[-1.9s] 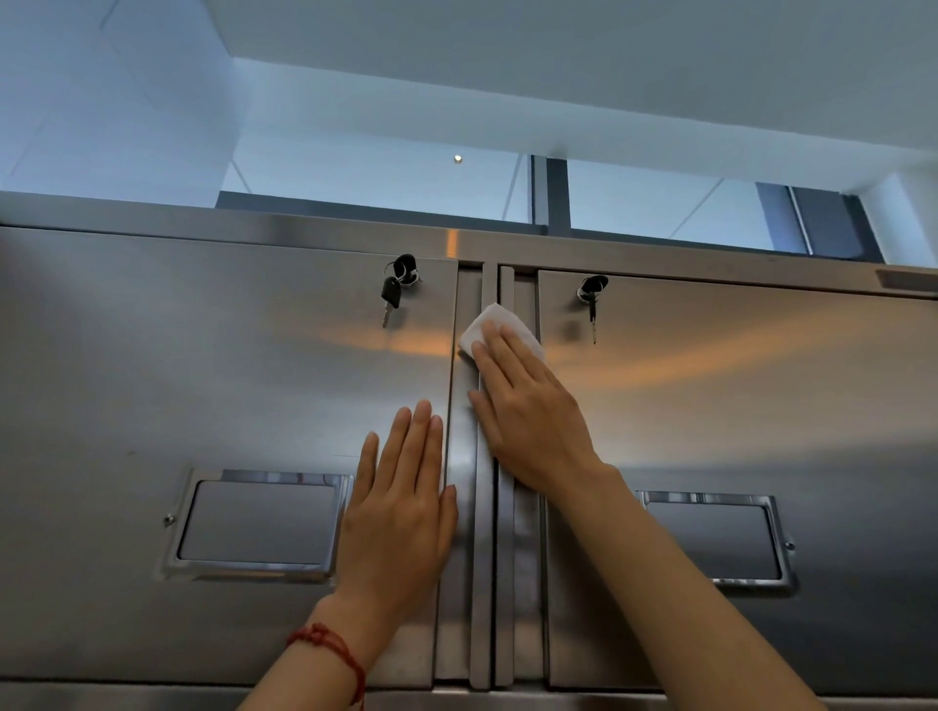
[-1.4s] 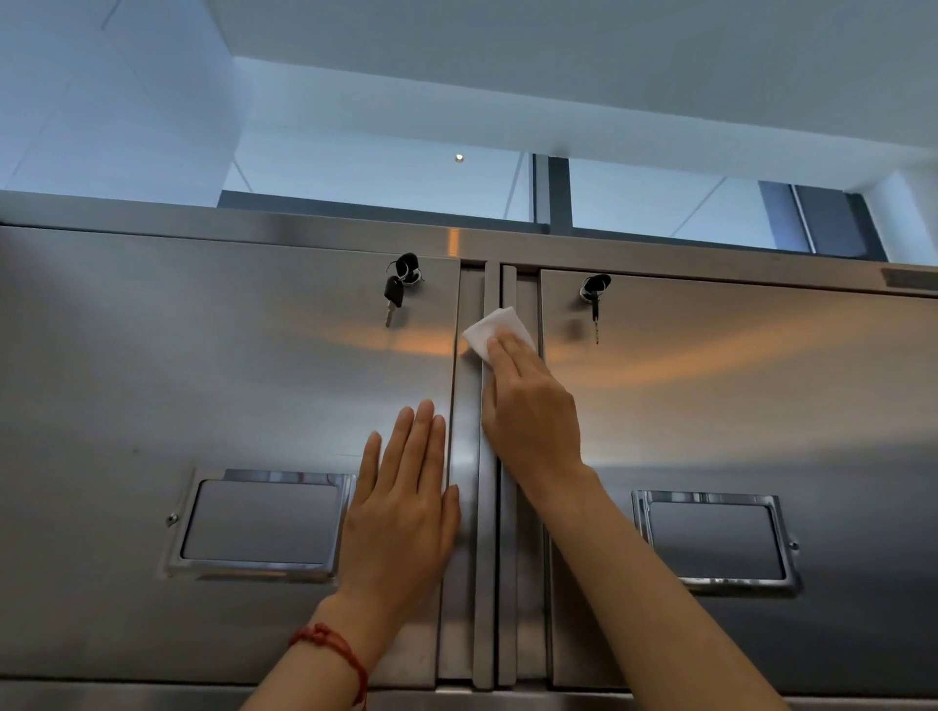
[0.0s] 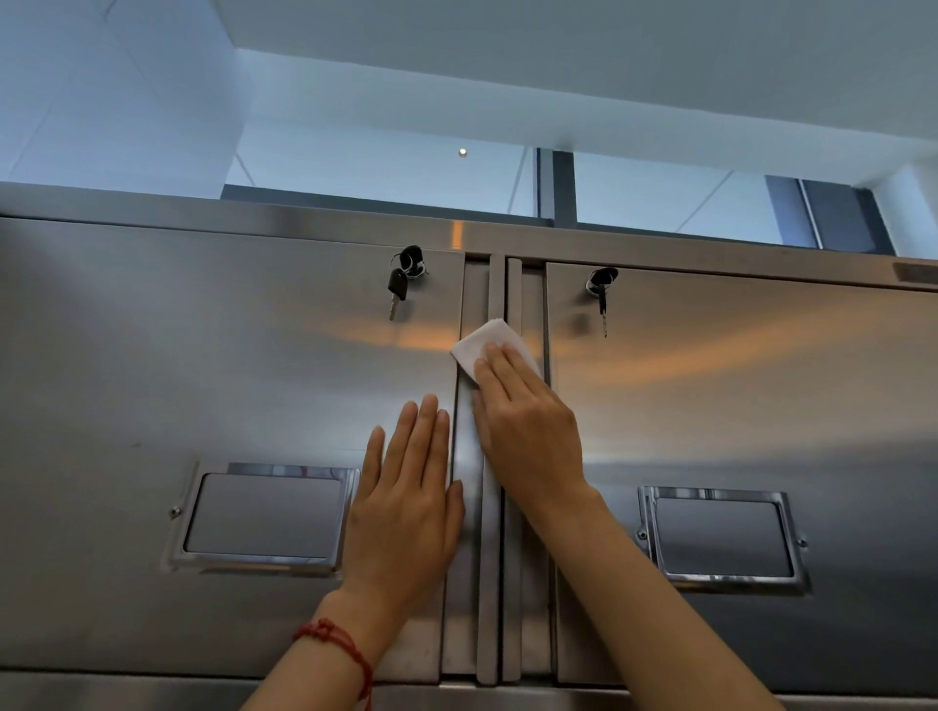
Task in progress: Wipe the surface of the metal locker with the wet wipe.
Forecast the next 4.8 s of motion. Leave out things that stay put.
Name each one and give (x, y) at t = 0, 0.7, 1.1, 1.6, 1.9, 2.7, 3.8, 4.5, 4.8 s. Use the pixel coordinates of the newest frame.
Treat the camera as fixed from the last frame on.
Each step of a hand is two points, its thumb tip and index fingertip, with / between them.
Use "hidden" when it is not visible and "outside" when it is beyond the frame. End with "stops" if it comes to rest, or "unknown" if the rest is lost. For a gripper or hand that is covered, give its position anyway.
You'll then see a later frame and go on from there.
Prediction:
white folded wet wipe: (492, 350) (520, 302) (520, 309) (531, 293) (532, 291) (531, 278) (530, 271) (532, 284) (532, 297)
right hand: (486, 406)/(491, 366) (516, 359)/(520, 323) (505, 343)/(507, 296) (516, 325)/(508, 276) (524, 348)/(520, 305) (514, 311)/(505, 267) (524, 301)/(505, 258) (526, 315)/(508, 272) (534, 338)/(514, 299)

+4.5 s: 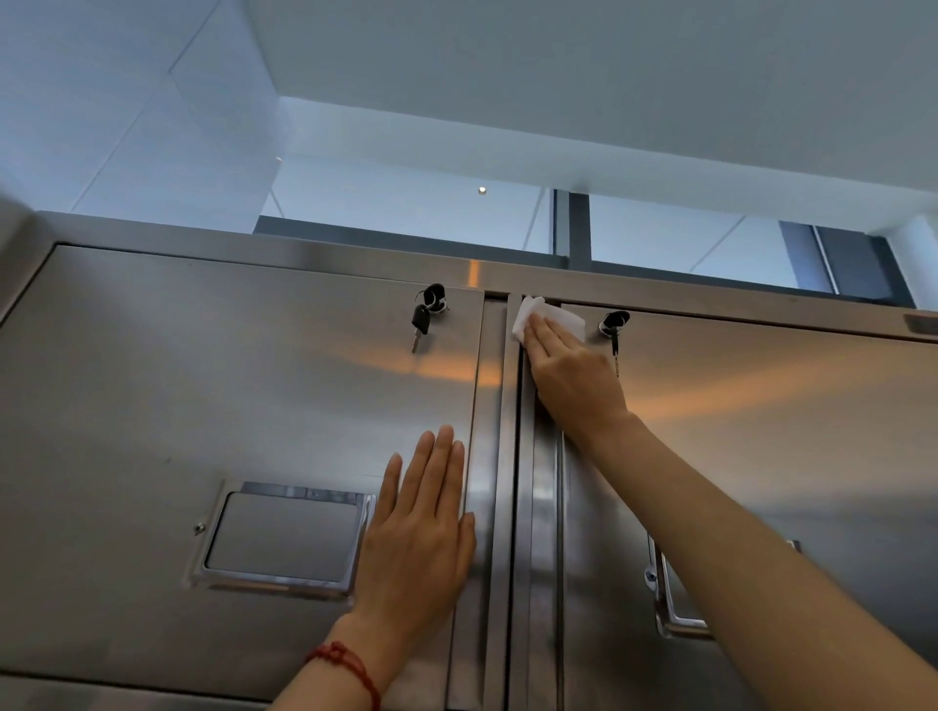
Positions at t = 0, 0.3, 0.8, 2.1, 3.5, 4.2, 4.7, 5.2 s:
white folded wet wipe: (547, 323) (546, 334) (545, 342) (546, 339) (539, 396) (540, 416) (540, 467) (539, 518)
left hand: (468, 508)/(451, 449) (467, 508)/(450, 449) (467, 508)/(450, 449) (467, 509)/(451, 451) (468, 509)/(452, 447) (467, 509)/(451, 447) (468, 522)/(451, 460) (470, 549)/(452, 479)
right hand: (540, 351)/(524, 310) (548, 374)/(529, 336) (542, 380)/(526, 337) (544, 369)/(521, 326) (544, 455)/(532, 408) (544, 479)/(530, 430) (549, 531)/(531, 482) (553, 565)/(526, 526)

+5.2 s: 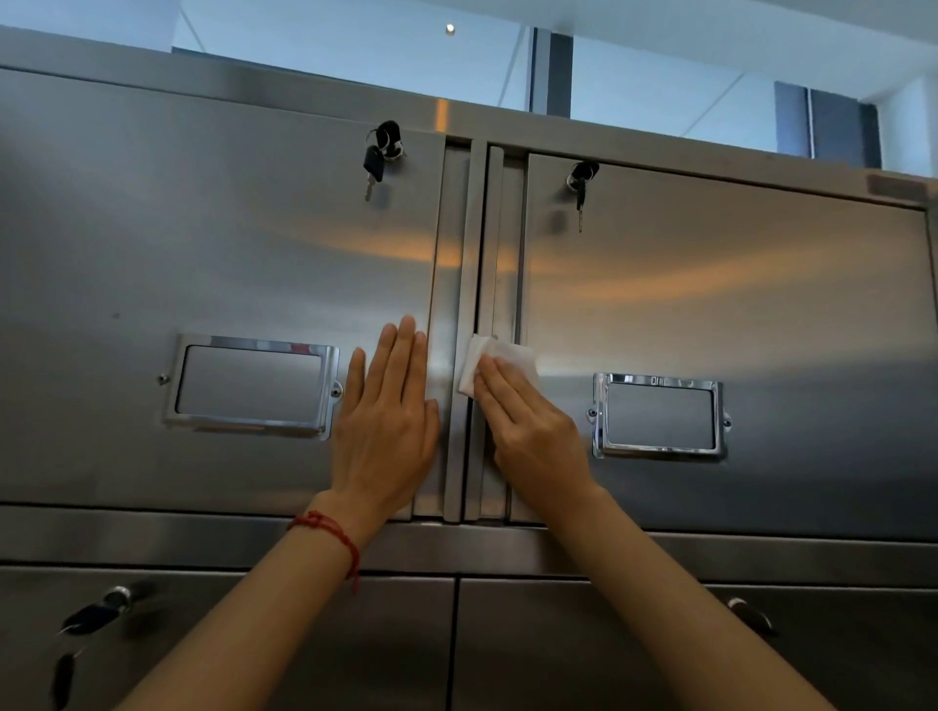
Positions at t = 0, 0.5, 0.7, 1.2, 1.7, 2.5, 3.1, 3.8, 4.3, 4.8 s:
white folded wet wipe: (497, 367) (495, 418) (494, 424) (494, 451) (493, 448) (491, 462) (469, 441) (469, 424) (470, 408) (469, 402)
left hand: (431, 392)/(414, 333) (430, 408)/(414, 346) (428, 410)/(413, 348) (424, 410)/(413, 348) (423, 409)/(413, 346) (425, 410)/(414, 347) (424, 417)/(413, 361) (421, 418)/(411, 360) (410, 420)/(399, 364) (412, 416)/(396, 356)
right hand: (507, 404)/(485, 374) (492, 454)/(479, 422) (490, 471)/(479, 432) (482, 514)/(476, 463) (485, 506)/(479, 457) (482, 527)/(479, 473) (451, 503)/(452, 452) (447, 488)/(453, 436) (460, 469)/(458, 420) (464, 455)/(459, 410)

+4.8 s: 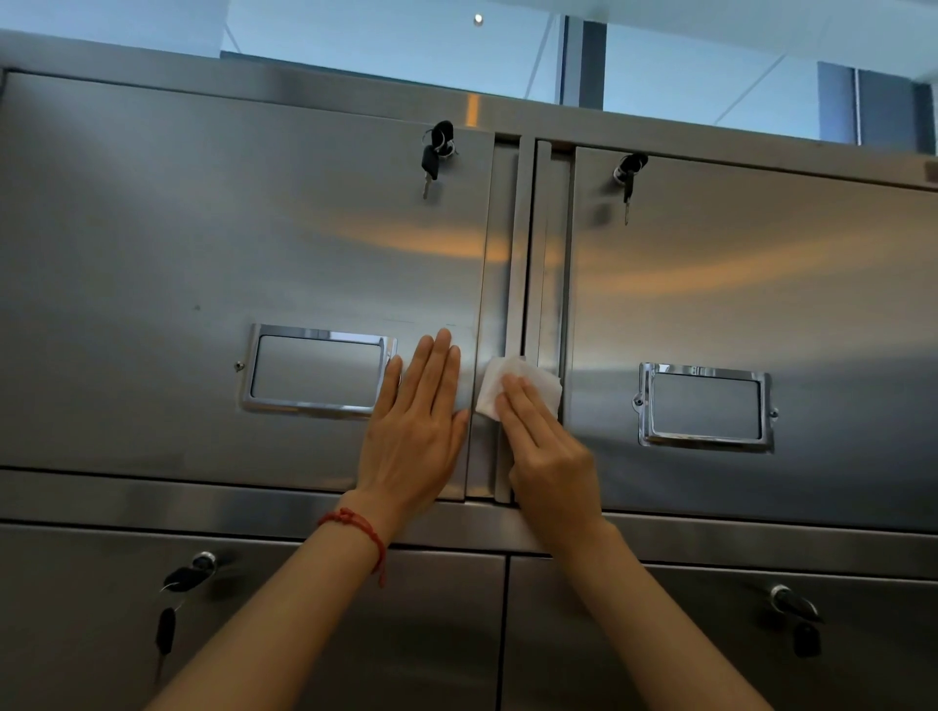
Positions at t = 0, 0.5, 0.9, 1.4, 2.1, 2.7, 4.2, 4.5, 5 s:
white folded wet wipe: (517, 390) (518, 365) (517, 359) (517, 370) (518, 347) (518, 351) (518, 317) (519, 296) (519, 293)
right hand: (513, 441)/(509, 398) (522, 421)/(511, 375) (519, 412)/(511, 368) (517, 428)/(509, 383) (524, 403)/(512, 359) (526, 405)/(512, 360) (517, 379)/(513, 333) (517, 360)/(514, 311) (514, 361)/(513, 310)

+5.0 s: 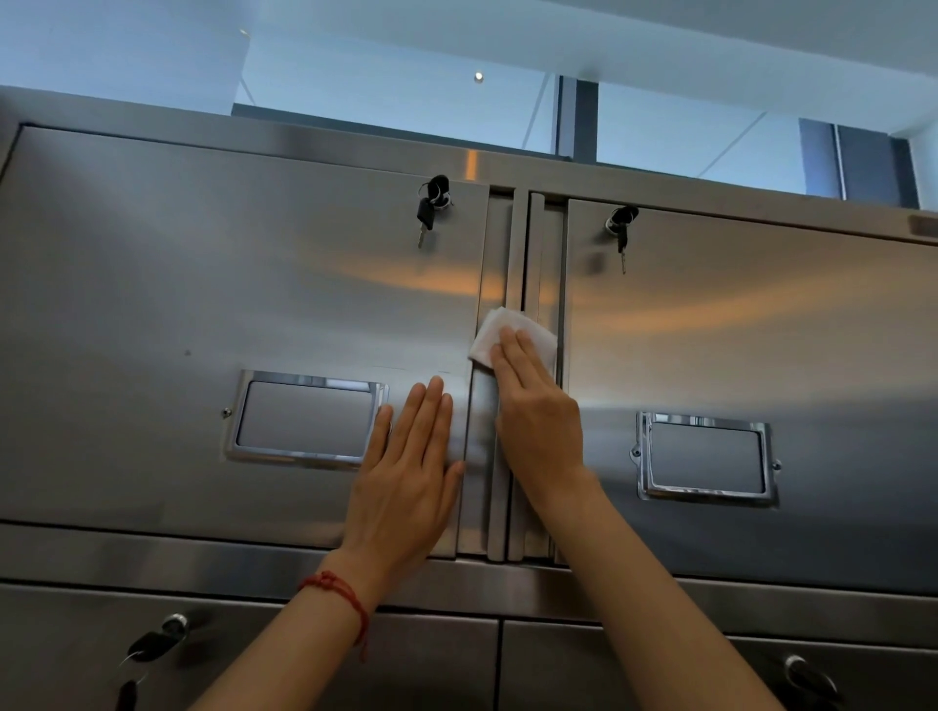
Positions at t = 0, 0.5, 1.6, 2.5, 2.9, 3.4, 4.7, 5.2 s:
white folded wet wipe: (513, 340) (514, 335) (515, 314) (517, 274) (516, 280) (518, 270) (516, 271) (519, 237)
right hand: (508, 408)/(507, 357) (512, 400)/(509, 351) (514, 381)/(510, 332) (515, 306)/(502, 262) (514, 316)/(503, 273) (513, 304)/(502, 259) (515, 303)/(506, 257) (519, 289)/(515, 251)

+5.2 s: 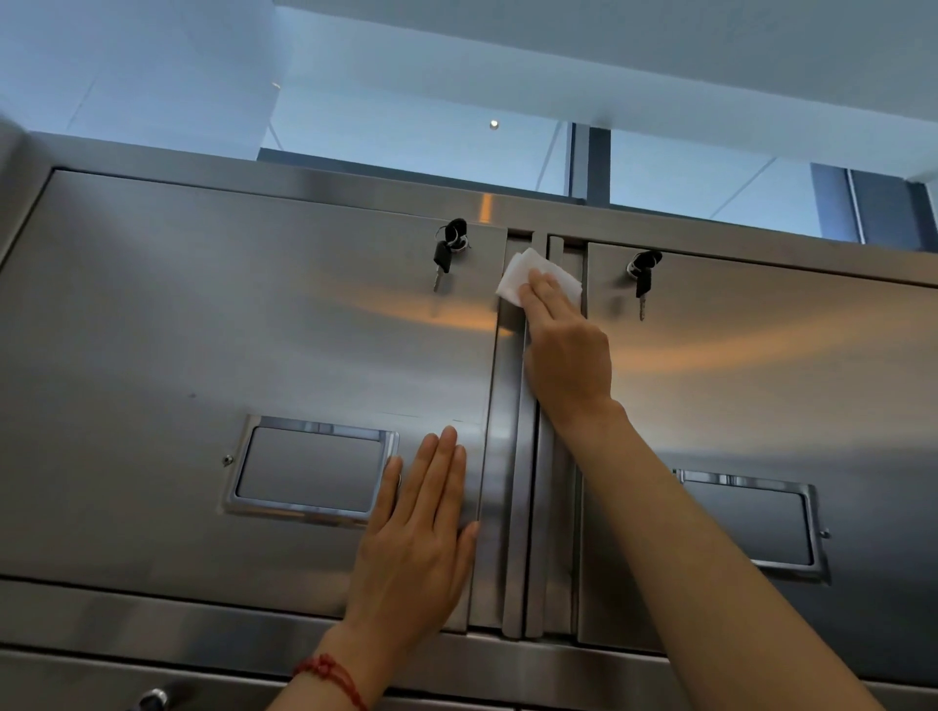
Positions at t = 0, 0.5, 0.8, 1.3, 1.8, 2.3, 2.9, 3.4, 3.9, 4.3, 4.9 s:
white folded wet wipe: (538, 280) (536, 274) (537, 275) (538, 258) (539, 250) (538, 252) (538, 263) (538, 268) (536, 305) (532, 349) (534, 393)
right hand: (537, 333)/(533, 294) (536, 305)/(524, 265) (538, 307)/(526, 265) (541, 292)/(527, 249) (542, 283)/(529, 242) (544, 288)/(528, 245) (539, 292)/(519, 251) (542, 300)/(515, 254) (560, 353)/(530, 318) (562, 392)/(528, 361) (560, 437)/(532, 407)

